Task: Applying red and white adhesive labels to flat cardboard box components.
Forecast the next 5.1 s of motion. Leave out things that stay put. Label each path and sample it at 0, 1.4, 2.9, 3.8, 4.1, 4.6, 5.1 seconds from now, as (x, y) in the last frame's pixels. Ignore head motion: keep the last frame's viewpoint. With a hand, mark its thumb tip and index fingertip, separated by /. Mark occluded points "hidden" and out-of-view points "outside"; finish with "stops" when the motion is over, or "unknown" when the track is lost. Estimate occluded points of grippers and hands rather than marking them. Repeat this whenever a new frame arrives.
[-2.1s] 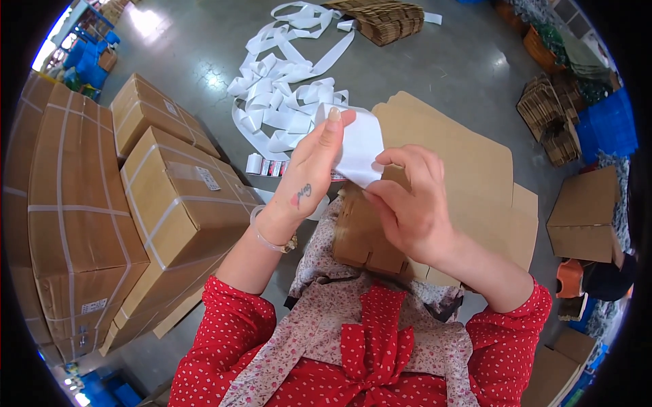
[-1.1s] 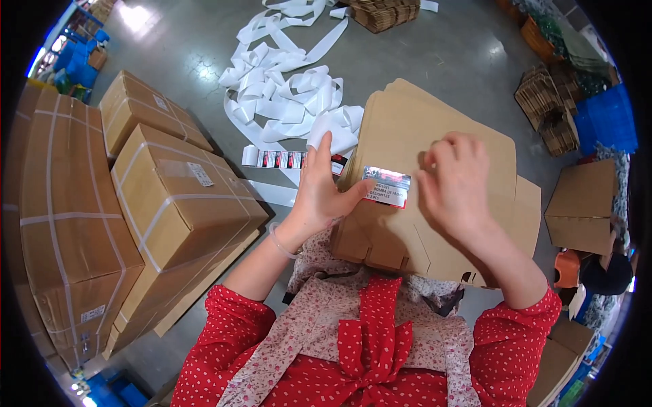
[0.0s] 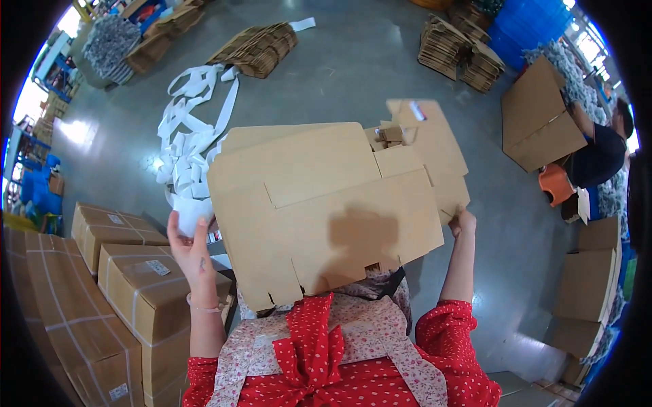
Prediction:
long white label backing strip: (192, 214) (212, 235) (216, 208) (196, 211) (197, 192) (186, 197) (183, 212)
flat cardboard box blank: (433, 158) (379, 146) (379, 146) hidden hidden hidden hidden
flat cardboard box blank: (326, 212) (326, 212) (306, 211) (400, 160) (400, 160) (400, 160) hidden
red and white label: hidden (240, 253) (290, 221) (397, 142) (397, 142) (397, 142) hidden
red and white label: hidden hidden hidden hidden hidden (236, 192) (283, 197)
left hand: (194, 220)/(177, 208) (191, 236)/(205, 220) (255, 223)/(208, 206) (185, 211)/(166, 196) (177, 179)/(162, 159) (163, 188)/(188, 187) (163, 210)/(177, 198)
right hand: (464, 201)/(460, 205) (242, 266)/(232, 260) (399, 169)/(422, 154) (467, 186)/(475, 188) (287, 194)/(280, 169) (212, 204)/(204, 190) (256, 221)/(250, 213)

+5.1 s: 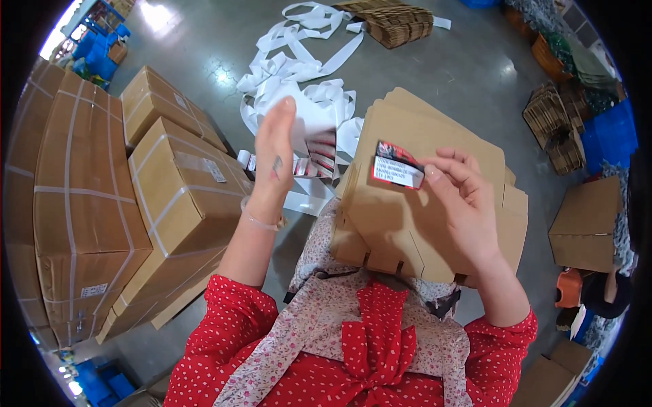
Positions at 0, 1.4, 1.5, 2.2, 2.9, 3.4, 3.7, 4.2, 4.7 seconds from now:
long white label backing strip: (309, 122) (345, 128) (346, 129) (316, 137) (353, 102) (349, 99) (342, 118) (302, 141) (336, 147)
flat cardboard box blank: (430, 198) (494, 198) (486, 199) (522, 178) (522, 178) (522, 178) hidden hidden hidden
red and white label: (398, 166) (441, 172) (440, 171) (504, 179) (504, 179) hidden hidden hidden hidden
red and white label: hidden hidden hidden hidden (348, 129) (351, 127) (367, 159) (384, 196) (385, 197)
left hand: (292, 105)/(304, 104) (400, 197)/(357, 137) (403, 197)/(359, 138) (314, 146)/(301, 117) (335, 76)/(342, 73) (344, 87)/(359, 94) (322, 76)/(336, 88) (350, 172)/(318, 141) (371, 194)/(339, 153)
right hand: (423, 178)/(415, 166) (505, 205)/(524, 191) (541, 231)/(557, 229) (521, 253)/(522, 258) (374, 125)/(382, 97) (372, 140)/(370, 115) (373, 169)/(366, 145) (404, 190)/(399, 187) (438, 184)/(449, 167)

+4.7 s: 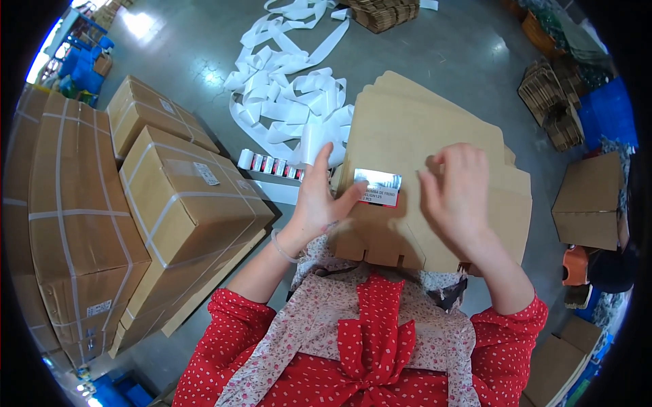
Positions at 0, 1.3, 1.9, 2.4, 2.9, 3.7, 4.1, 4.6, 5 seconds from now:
long white label backing strip: (320, 140) (341, 104) (324, 124) (297, 127) (302, 125) (310, 119) (374, 91) (363, 91) (277, 112)
flat cardboard box blank: hidden (431, 183) (431, 183) (431, 183) (421, 178) (510, 182) (513, 156) stops
red and white label: (377, 187) (526, 173) hidden hidden hidden hidden hidden hidden hidden
red and white label: hidden (338, 133) (364, 166) (378, 185) (378, 181) (506, 141) (519, 159) (519, 159) hidden
red and white label: hidden hidden hidden hidden hidden hidden (413, 128) (355, 128) (382, 182)
left hand: (361, 187)/(324, 147) (335, 83)/(302, 45) (284, 79)/(316, 88) (352, 170)/(315, 134) (359, 172)/(319, 134) (311, 130)/(291, 103) (351, 61)/(325, 29) (328, 69)/(358, 88) (290, 128)/(287, 119)
right hand: (431, 173)/(441, 153) (466, 161)/(469, 137) (348, 194)/(341, 175) (398, 179)/(397, 180) (495, 164)/(511, 158) (518, 233)/(515, 235) (480, 160)/(488, 135) (383, 158)/(385, 134) (406, 184)/(400, 178)

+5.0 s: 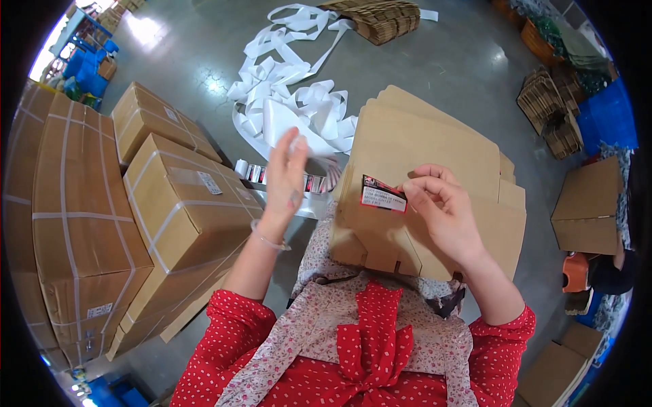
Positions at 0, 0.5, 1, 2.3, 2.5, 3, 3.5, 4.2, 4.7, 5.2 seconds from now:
long white label backing strip: (287, 124) (314, 147) (317, 139) (364, 101) (362, 114) (293, 126) (302, 145) (322, 136) (325, 144) (418, 120)
flat cardboard box blank: (428, 193) (428, 193) (430, 196) (516, 186) (516, 186) (516, 186) hidden hidden hidden hidden
flat cardboard box blank: hidden hidden hidden (429, 197) (429, 197) (429, 197) (429, 197) (446, 198) (512, 201) (513, 179)
red and white label: (384, 194) (381, 197) (378, 195) (520, 187) (520, 187) hidden hidden hidden hidden hidden
red and white label: hidden hidden hidden (346, 141) (348, 146) (378, 207) (375, 196) (365, 188) (505, 159) (501, 173)
left hand: (299, 140)/(296, 131) (365, 199)/(336, 156) (372, 185)/(335, 147) (348, 87)/(332, 59) (344, 103)/(355, 104) (307, 144)/(297, 130) (361, 195)/(331, 155) (357, 168)/(341, 150) (325, 146)/(309, 119) (409, 85)/(381, 55)
right hand: (406, 196)/(402, 191) (399, 190)/(407, 185) (527, 221)/(534, 217) (383, 153)/(384, 130) (377, 158)/(372, 141) (405, 201)/(399, 199) (395, 188)/(402, 183) (531, 228)/(533, 220) (520, 247)/(523, 251) (426, 166)/(443, 134)

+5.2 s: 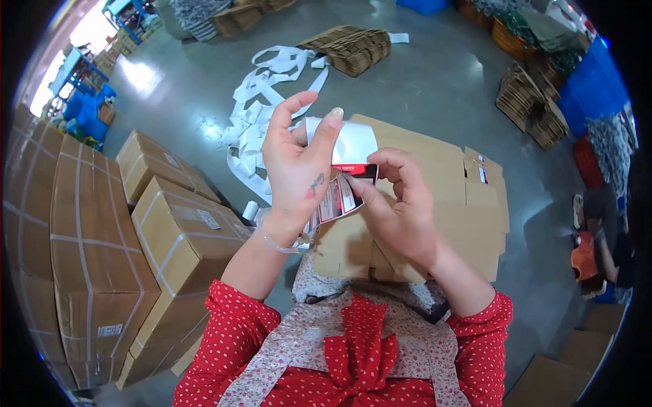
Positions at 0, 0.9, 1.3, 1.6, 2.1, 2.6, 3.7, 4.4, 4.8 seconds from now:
long white label backing strip: (349, 144) (275, 167) (284, 179) (294, 181) (294, 179) (298, 172) (300, 152) (279, 183) (292, 181)
flat cardboard box blank: (407, 206) (407, 206) (407, 206) (407, 206) (410, 208) (495, 191) (471, 169) stops
red and white label: (354, 173) (352, 207) (344, 218) (347, 216) (349, 214) (478, 147) hidden hidden hidden
red and white label: hidden hidden hidden hidden hidden hidden (293, 181) (339, 216) (346, 210)
left hand: (334, 118)/(312, 97) (259, 160)/(271, 155) (333, 216)/(301, 185) (336, 219)/(303, 187) (344, 197)/(310, 178) (298, 177)/(282, 158) (272, 142)/(304, 146) (324, 210)/(295, 185) (337, 214)/(305, 186)
right hand: (366, 182)/(373, 151) (373, 208)/(370, 198) (357, 208)/(360, 206) (387, 199)/(394, 183) (504, 221)/(509, 217) (511, 240)/(512, 242) (321, 195)/(316, 182) (356, 206)/(359, 207) (380, 193)/(386, 183)

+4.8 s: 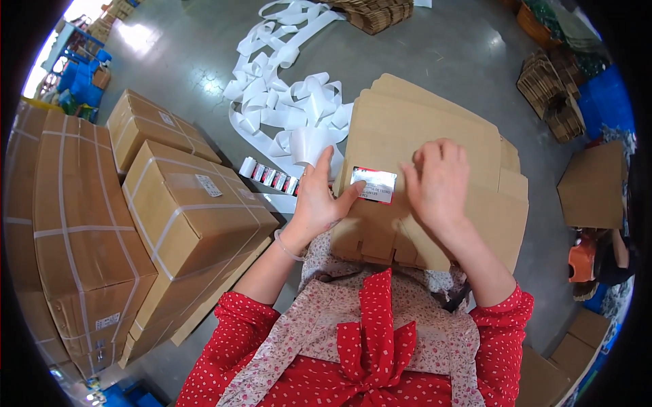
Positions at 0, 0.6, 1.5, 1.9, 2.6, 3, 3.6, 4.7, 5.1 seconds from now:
long white label backing strip: (309, 144) (331, 142) (371, 99) (353, 86) (307, 146) (294, 145) (314, 151) (320, 127) (395, 107)
flat cardboard box blank: (428, 183) (438, 188) (511, 167) (511, 167) (511, 167) (511, 167) hidden hidden hidden
flat cardboard box blank: hidden hidden (425, 182) (425, 182) (425, 182) (425, 182) (422, 184) (520, 186) (520, 186)
red and white label: (373, 184) (372, 179) (507, 161) (507, 161) hidden hidden hidden hidden hidden
red and white label: hidden hidden hidden (368, 125) (377, 174) (379, 193) (373, 192) (517, 159) (517, 159)
left hand: (360, 187)/(323, 151) (395, 192)/(365, 152) (362, 71)/(337, 36) (349, 92)/(355, 84) (282, 123)/(297, 117) (307, 158)/(290, 145) (358, 192)/(322, 157) (312, 134)/(297, 107) (382, 72)/(363, 41)
right hand: (412, 168)/(421, 158) (525, 217)/(533, 207) (449, 154)/(454, 133) (380, 142)/(380, 133) (334, 211)/(324, 190) (385, 192)/(392, 189) (444, 165)/(461, 155) (528, 225)/(538, 230) (414, 157)/(420, 130)

